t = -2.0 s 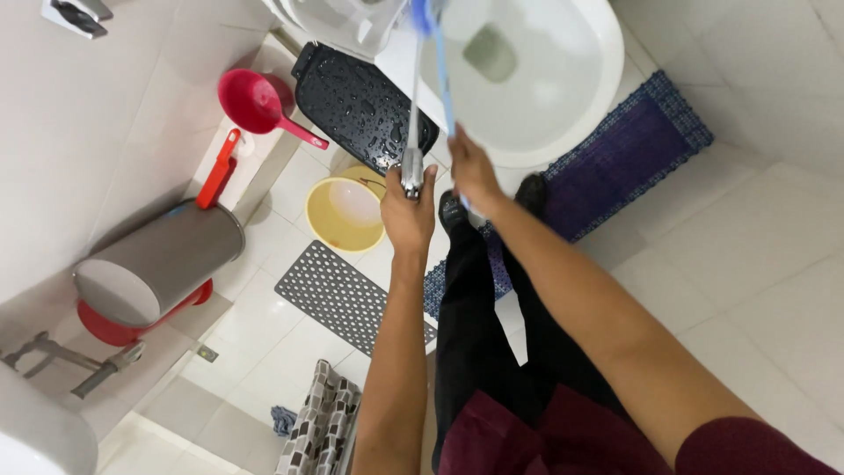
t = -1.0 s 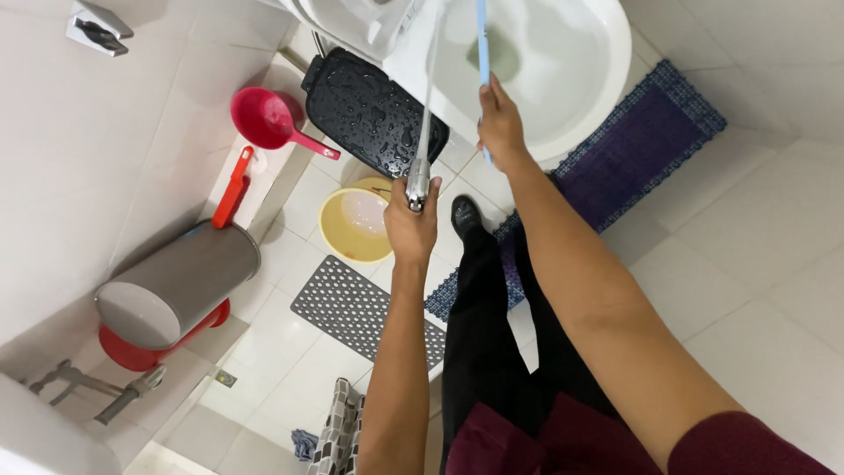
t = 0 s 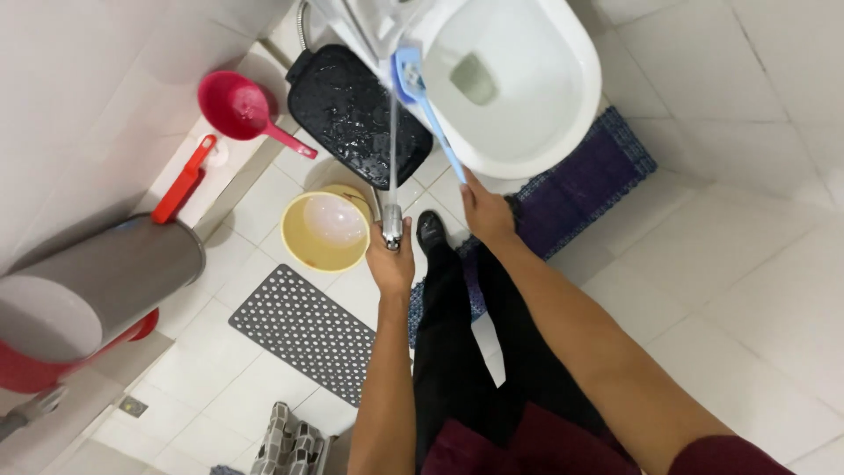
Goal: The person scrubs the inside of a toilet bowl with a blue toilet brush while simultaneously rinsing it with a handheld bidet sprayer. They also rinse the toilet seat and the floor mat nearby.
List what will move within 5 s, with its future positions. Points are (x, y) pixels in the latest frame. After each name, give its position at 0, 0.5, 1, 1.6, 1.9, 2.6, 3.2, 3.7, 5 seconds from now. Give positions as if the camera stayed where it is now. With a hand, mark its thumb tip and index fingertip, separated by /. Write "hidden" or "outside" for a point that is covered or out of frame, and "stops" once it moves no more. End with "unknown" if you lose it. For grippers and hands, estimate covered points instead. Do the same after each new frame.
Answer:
blue toilet brush: (437, 128) (467, 159) (494, 165) (561, 174) (536, 162) (583, 118) (590, 121) (446, 132) (547, 126)
chrome handheld bidet sprayer: (392, 224) (398, 226) (428, 214) (502, 211) (501, 195) (485, 188) (477, 190) (449, 213) (449, 205)
left hand: (407, 215)/(392, 220) (417, 223)/(395, 223) (435, 221)/(424, 219) (512, 224)/(494, 211) (512, 207)/(494, 198) (495, 198)/(476, 189) (490, 198)/(469, 191) (464, 213)/(445, 213) (461, 208)/(442, 199)
right hand: (462, 187)/(463, 163) (501, 215)/(500, 193) (515, 221)/(516, 201) (588, 194)/(581, 184) (569, 165)/(569, 168) (615, 130)/(608, 124) (620, 145)/(622, 130) (457, 177)/(459, 157) (566, 149)/(557, 134)

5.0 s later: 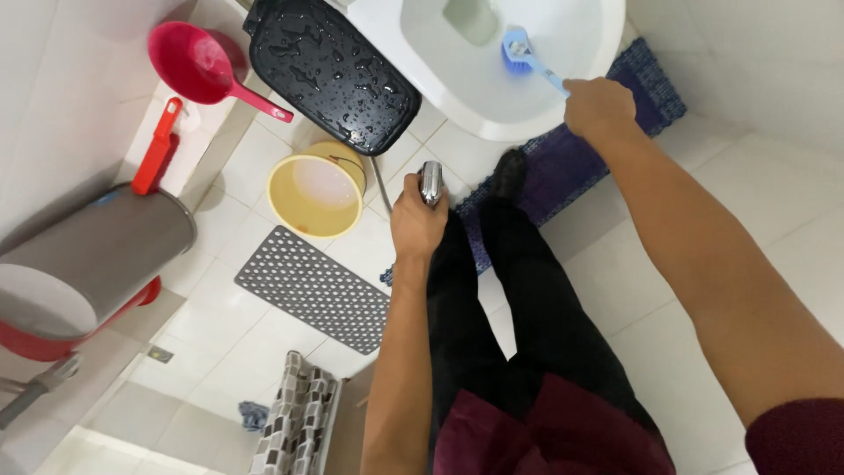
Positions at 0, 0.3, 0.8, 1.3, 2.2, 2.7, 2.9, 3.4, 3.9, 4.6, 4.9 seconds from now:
blue toilet brush: (551, 78) (502, 97) (574, 61) outside (661, 8) outside outside outside outside (576, 60) (487, 80)
chrome handheld bidet sprayer: (431, 182) (444, 183) (483, 192) (485, 198) (538, 171) (479, 174) (478, 178) (474, 178) (452, 184) (418, 115) (419, 107)
white toilet seat: hidden hidden hidden hidden hidden hidden hidden outside (518, 34) stops
left hand: (445, 186)/(424, 175) (455, 189)/(433, 181) (491, 197)/(469, 194) (489, 211)/(469, 198) (552, 165)/(528, 168) (496, 158)/(474, 169) (496, 162)/(475, 172) (492, 164)/(472, 173) (472, 179)/(452, 180) (430, 115)/(423, 125) (432, 107)/(424, 117)
right hand: (572, 107)/(564, 87) (529, 115)/(521, 102) (622, 17)/(615, 12) (637, 30)/(618, 9) (726, 63)/(737, 78) unknown

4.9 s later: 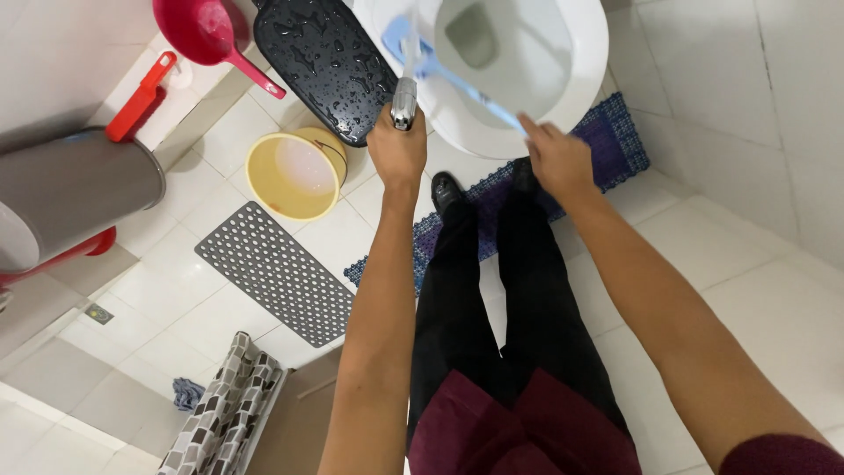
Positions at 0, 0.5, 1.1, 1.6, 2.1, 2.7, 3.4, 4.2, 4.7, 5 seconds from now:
blue toilet brush: (472, 92) (531, 50) (571, 86) (523, 204) (448, 179) (493, 156) (512, 113) (427, 76) (439, 80) (485, 39)
chrome handheld bidet sprayer: (404, 103) (411, 115) (448, 112) (444, 183) (361, 162) (381, 171) (268, 8) (315, 67) outside outside
left hand: (415, 105)/(407, 114) (424, 118)/(415, 122) (458, 122)/(441, 126) (445, 192)/(429, 189) (373, 173)/(357, 173) (397, 178)/(380, 183) (311, 8)/outside (345, 42)/(335, 64) outside outside/(386, 2)
right hand: (533, 137)/(529, 112) (535, 104)/(544, 71) (561, 137)/(580, 112) (495, 258)/(514, 241) (451, 239)/(464, 219) (498, 220)/(507, 198) (525, 196)/(530, 186) (460, 167)/(458, 169) (450, 140)/(448, 144) (488, 127)/(483, 131)

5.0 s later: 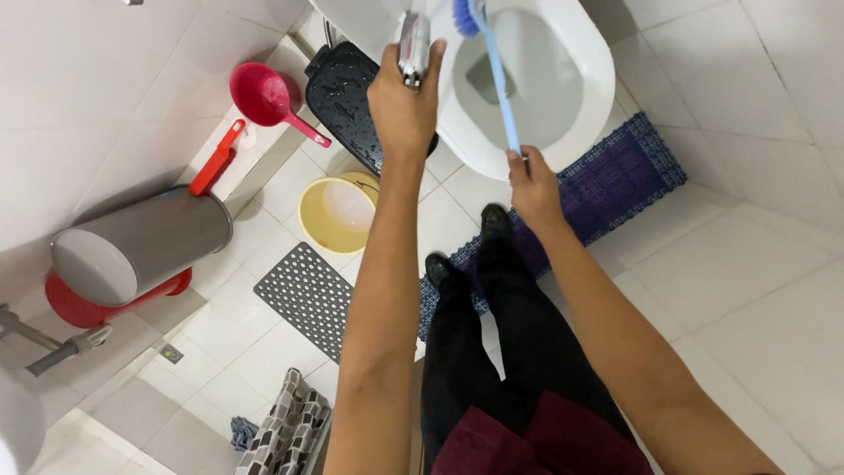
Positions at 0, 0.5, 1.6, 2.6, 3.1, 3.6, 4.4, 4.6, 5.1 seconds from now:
blue toilet brush: (500, 79) (477, 39) (369, 217) (362, 221) (362, 228) (376, 226) (368, 226) (369, 230) (361, 234)
chrome handheld bidet sprayer: (414, 49) (397, 152) (387, 319) (365, 309) stops
left hand: (446, 46)/(416, 59) (413, 154)/(395, 155) (390, 326)/(382, 312) (374, 312)/(363, 297) stops
right hand: (509, 151)/(506, 156) (484, 1)/(471, 13) (385, 234)/(385, 224) (377, 233)/(377, 226) (377, 235)/(377, 226) (387, 241)/(391, 233) (381, 237)/(383, 228) (380, 244)/(384, 234) (378, 243)/(384, 238)

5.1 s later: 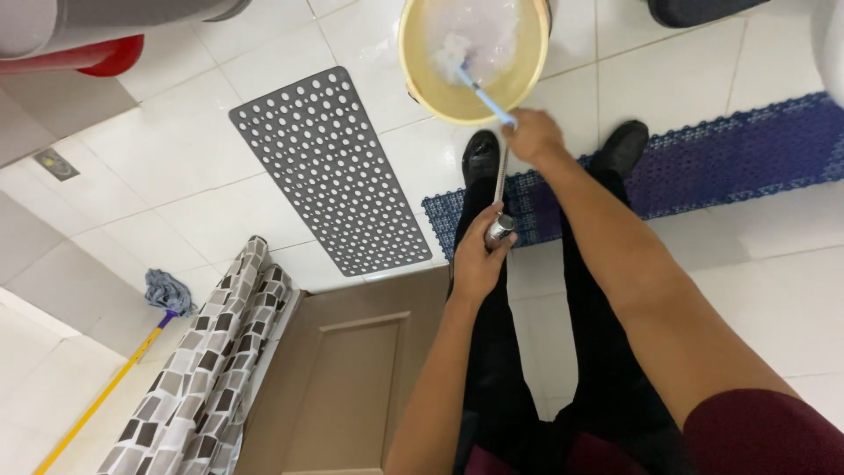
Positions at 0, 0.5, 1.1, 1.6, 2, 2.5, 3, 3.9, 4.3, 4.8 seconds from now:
blue toilet brush: (483, 95) (495, 74) (512, 61) (498, 72) (498, 74) (479, 96) (504, 69) outside hidden hidden
chrome handheld bidet sprayer: (498, 231) (504, 231) (502, 233) (494, 231) (493, 230) (488, 230) (502, 222) outside outside outside
left hand: (516, 235)/(501, 202) (518, 236)/(505, 207) (514, 236)/(502, 209) (511, 234)/(498, 204) (510, 233)/(496, 203) (506, 234)/(493, 206) (521, 233)/(503, 201) outside outside outside
right hand: (510, 122)/(514, 115) (512, 117)/(519, 117) (524, 104)/(536, 105) (513, 107)/(520, 107) (514, 110)/(519, 112) (506, 113)/(520, 113) (531, 139)/(559, 142) outside unknown

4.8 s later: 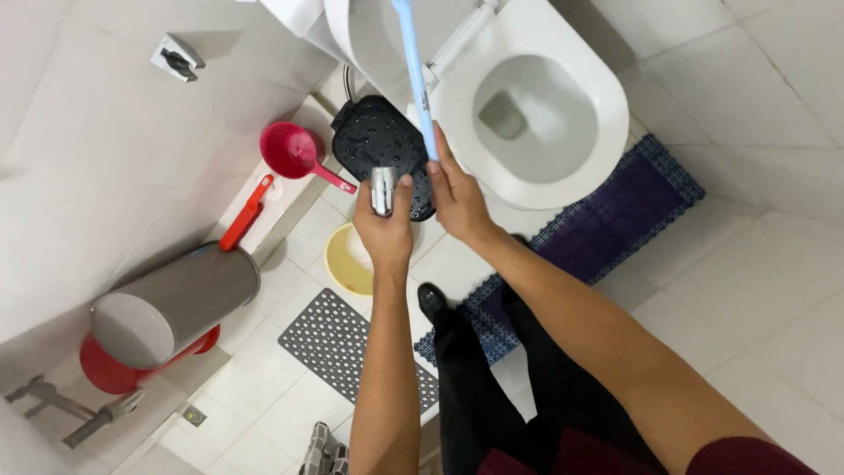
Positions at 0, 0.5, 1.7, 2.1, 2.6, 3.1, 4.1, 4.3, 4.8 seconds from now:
blue toilet brush: (415, 73) (490, 38) (450, 64) (437, 97) (418, 125) (421, 173) (417, 134) (408, 142) (426, 101)
chrome handheld bidet sprayer: (382, 190) (371, 152) (379, 232) (367, 261) (359, 273) (371, 283) (390, 276) stops
left hand: (404, 178)/(396, 190) (400, 139)/(391, 147) (401, 220)/(393, 227) (388, 249)/(381, 250) (379, 263)/(374, 261) (392, 273)/(386, 274) (412, 266)/(405, 269) (414, 267)/(406, 267) (413, 261)/(406, 262)
right hand: (446, 137)/(463, 96) (482, 84)/(490, 62) (429, 114)/(439, 91) (418, 154)/(421, 131) (411, 184)/(414, 166) (418, 204)/(413, 193) (421, 183)/(405, 160) (417, 201)/(408, 182) (441, 125)/(417, 164)

